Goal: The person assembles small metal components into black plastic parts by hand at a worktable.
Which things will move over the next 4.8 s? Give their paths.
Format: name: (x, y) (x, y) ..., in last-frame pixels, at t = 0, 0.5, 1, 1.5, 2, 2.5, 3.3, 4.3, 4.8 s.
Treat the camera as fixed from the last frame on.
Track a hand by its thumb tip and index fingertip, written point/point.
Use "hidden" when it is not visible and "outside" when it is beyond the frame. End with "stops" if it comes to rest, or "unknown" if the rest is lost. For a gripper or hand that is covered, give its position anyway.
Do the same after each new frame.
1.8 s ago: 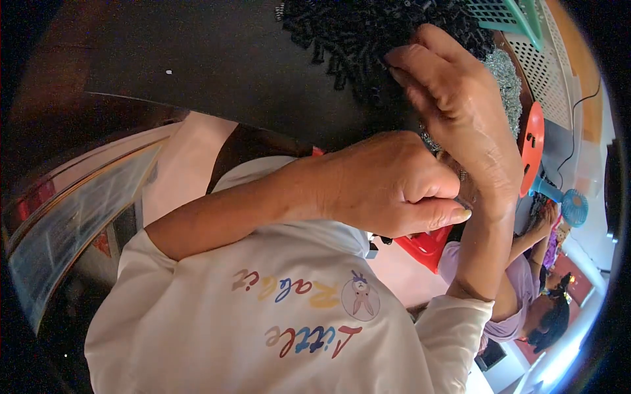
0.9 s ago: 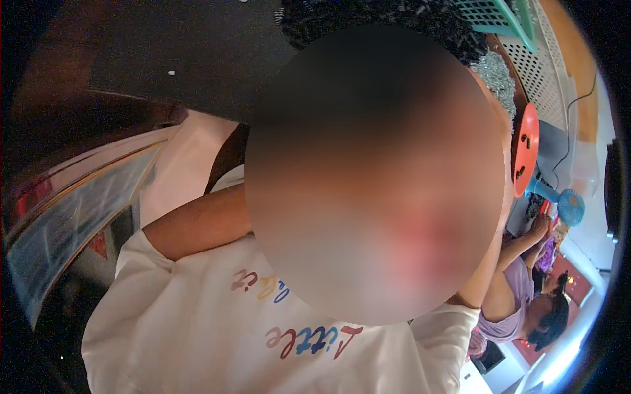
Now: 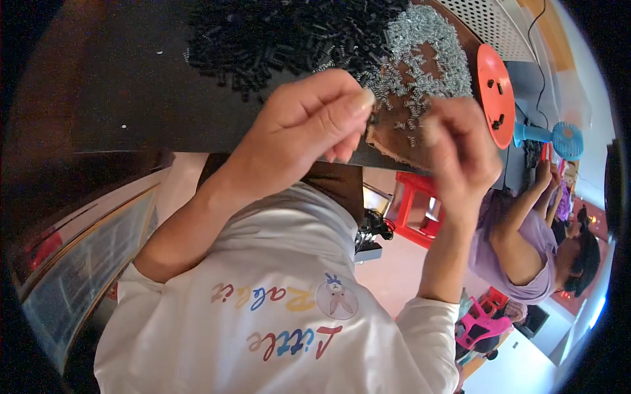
small black plastic housing: (372, 118) (371, 94) (376, 97) (372, 105) (373, 108) hidden hidden (369, 109) (369, 123)
small silver metal spring: hidden hidden hidden (387, 102) hidden hidden hidden (374, 106) (377, 126)
small black plastic plunger: hidden hidden hidden hidden hidden hidden (308, 100) (382, 101) (392, 133)
left hand: (360, 99)/(363, 121) (352, 81)/(364, 93) (361, 86)/(366, 91) (358, 88)/(364, 105) (368, 92)/(366, 118) (365, 139)/(356, 152) (339, 171)/(333, 184) (351, 92)/(368, 113) (354, 99)/(369, 126)
right hand: (425, 124)/(433, 107) (433, 62)/(432, 54) (442, 68)/(450, 68) (385, 114)/(397, 104) (376, 116)/(389, 101) (393, 133)/(400, 121) (331, 109)/(321, 94) (389, 109)/(388, 90) (387, 141)/(402, 127)

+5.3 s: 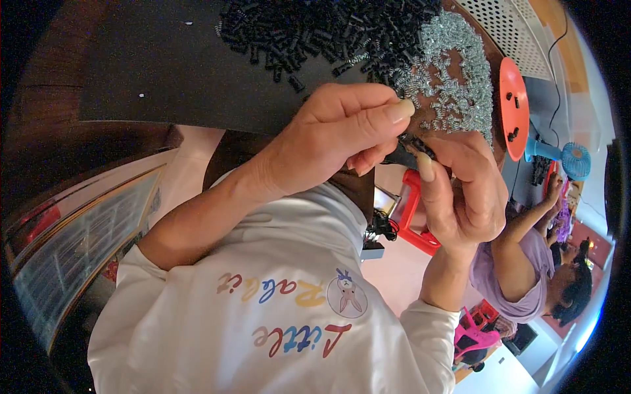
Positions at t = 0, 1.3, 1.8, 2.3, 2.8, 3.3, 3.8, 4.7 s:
small black plastic housing: (404, 138) (401, 140) (401, 148) (406, 140) (408, 138) (407, 148) (406, 145) (410, 149)
small black plastic plunger: (424, 149) (413, 152) (412, 154) (417, 148) (416, 145) (413, 151) (414, 152) (417, 155)
left hand: (399, 109)/(391, 143) (412, 116)/(386, 145) (415, 121)/(391, 151) (409, 110)/(391, 139) (417, 108)/(388, 139) (418, 119)/(395, 151) (409, 115)/(389, 146) (416, 120)/(399, 151)
right hand: (417, 157)/(436, 148) (405, 165)/(422, 146) (403, 162)/(417, 152) (407, 153)/(423, 144) (411, 152)/(426, 145) (407, 158)/(421, 152) (413, 161)/(426, 155) (406, 161)/(423, 154)

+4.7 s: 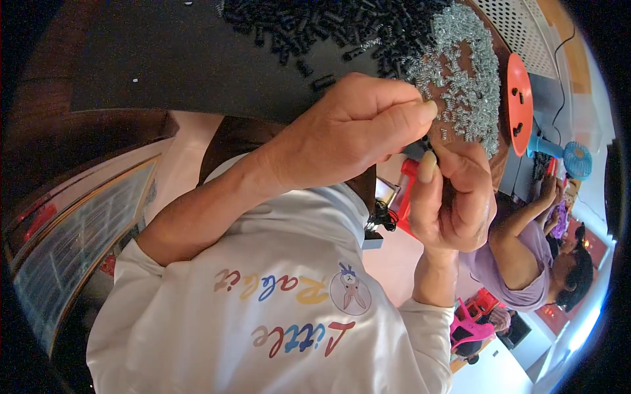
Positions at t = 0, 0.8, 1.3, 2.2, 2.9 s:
small black plastic housing: (423, 143) (408, 153) (412, 156) (523, 113) hidden
small black plastic plunger: (430, 149) (418, 150) (417, 153) (524, 113) hidden
left hand: (432, 113)/(411, 144) (428, 119)/(394, 146) (440, 120)/(416, 158) (434, 109)/(379, 163) (423, 206)/(372, 193)
right hand: (417, 155)/(435, 148) (408, 157)/(431, 148) (388, 157)/(424, 136) (516, 116)/(523, 112) (521, 106)/(522, 104)

